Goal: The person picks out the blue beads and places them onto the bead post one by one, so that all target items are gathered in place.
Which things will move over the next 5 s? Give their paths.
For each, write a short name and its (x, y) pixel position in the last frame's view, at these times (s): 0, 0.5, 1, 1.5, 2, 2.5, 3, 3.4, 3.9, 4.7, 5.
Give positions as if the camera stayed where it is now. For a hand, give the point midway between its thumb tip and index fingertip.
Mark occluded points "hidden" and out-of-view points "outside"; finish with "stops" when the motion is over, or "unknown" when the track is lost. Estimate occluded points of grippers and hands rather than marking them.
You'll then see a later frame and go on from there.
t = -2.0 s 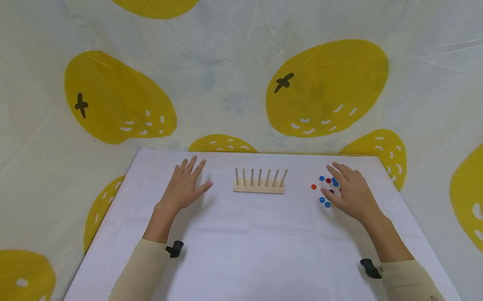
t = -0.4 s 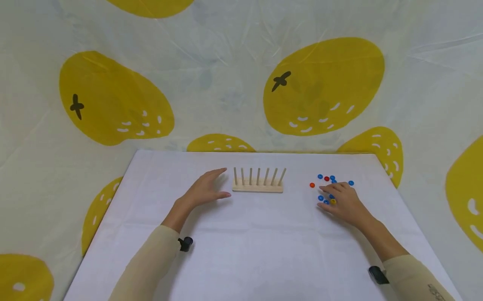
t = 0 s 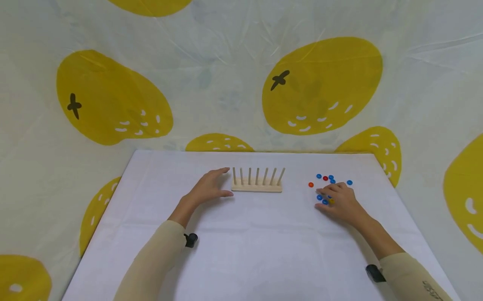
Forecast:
blue bead: (319, 197) (319, 197) (319, 197) (319, 198) (320, 196) (317, 192) (310, 182) (299, 173) (278, 164) (251, 165) (243, 165)
right hand: (322, 201) (323, 201) (324, 200) (324, 200) (325, 199) (322, 194) (316, 184) (304, 175) (283, 166) (255, 167) (248, 168)

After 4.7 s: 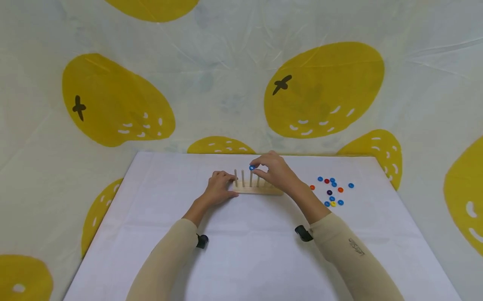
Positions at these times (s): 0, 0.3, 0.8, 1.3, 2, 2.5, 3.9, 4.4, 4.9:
blue bead: (252, 168) (244, 169) (236, 168) (235, 171) (235, 186) stops
right hand: (256, 170) (249, 170) (241, 171) (239, 173) (241, 172) (247, 171) (317, 187) (330, 201) (330, 207)

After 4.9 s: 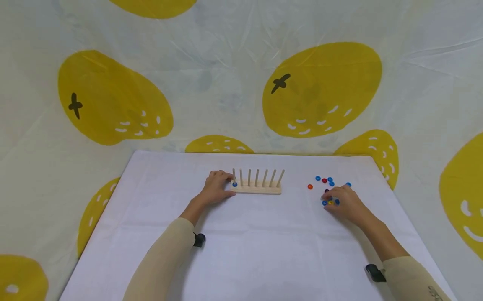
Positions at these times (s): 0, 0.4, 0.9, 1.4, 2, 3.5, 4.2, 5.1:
blue bead: (325, 202) (324, 204) (323, 203) (317, 195) (299, 178) (247, 164) (234, 169) (234, 170)
right hand: (329, 205) (329, 206) (329, 206) (321, 198) (303, 180) (251, 167) (238, 171) (238, 172)

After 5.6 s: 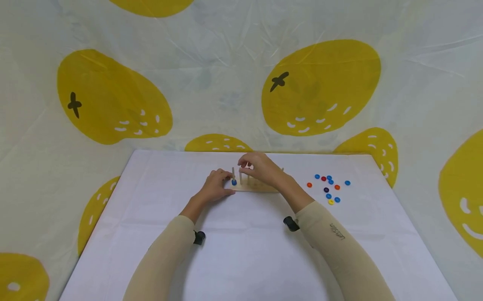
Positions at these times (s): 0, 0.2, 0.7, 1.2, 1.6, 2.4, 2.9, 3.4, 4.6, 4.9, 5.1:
blue bead: (337, 200) (337, 200) (337, 200) (337, 200) (337, 200) (337, 200) (338, 199) (338, 199) (316, 172) (302, 164) (292, 162)
right hand: (243, 169) (247, 169) (265, 171) (299, 172) (325, 181) (341, 199) (343, 202) (343, 202) (322, 174) (307, 167) (297, 164)

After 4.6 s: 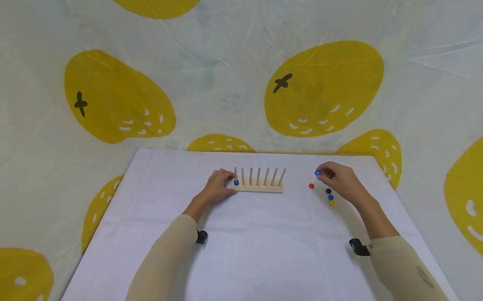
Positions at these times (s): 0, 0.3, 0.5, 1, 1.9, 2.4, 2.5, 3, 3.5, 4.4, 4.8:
blue bead: (318, 173) (304, 165) (294, 163) (271, 160) (242, 164) (236, 167) (236, 167) (235, 168) (236, 169) (236, 180) (236, 180)
right hand: (324, 176) (309, 168) (300, 165) (276, 162) (246, 167) (240, 169) (240, 169) (240, 170) (240, 171) (244, 169) (257, 169)

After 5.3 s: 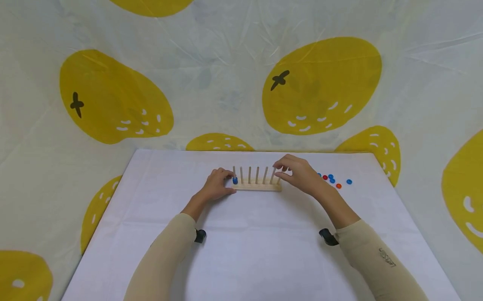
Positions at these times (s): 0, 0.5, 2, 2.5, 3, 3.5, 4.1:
blue bead: (330, 195) (330, 195) (330, 195) (331, 194) (334, 190) (322, 182) (297, 171)
right hand: (279, 172) (311, 181) (336, 197) (337, 196) (340, 193) (329, 184) (303, 174)

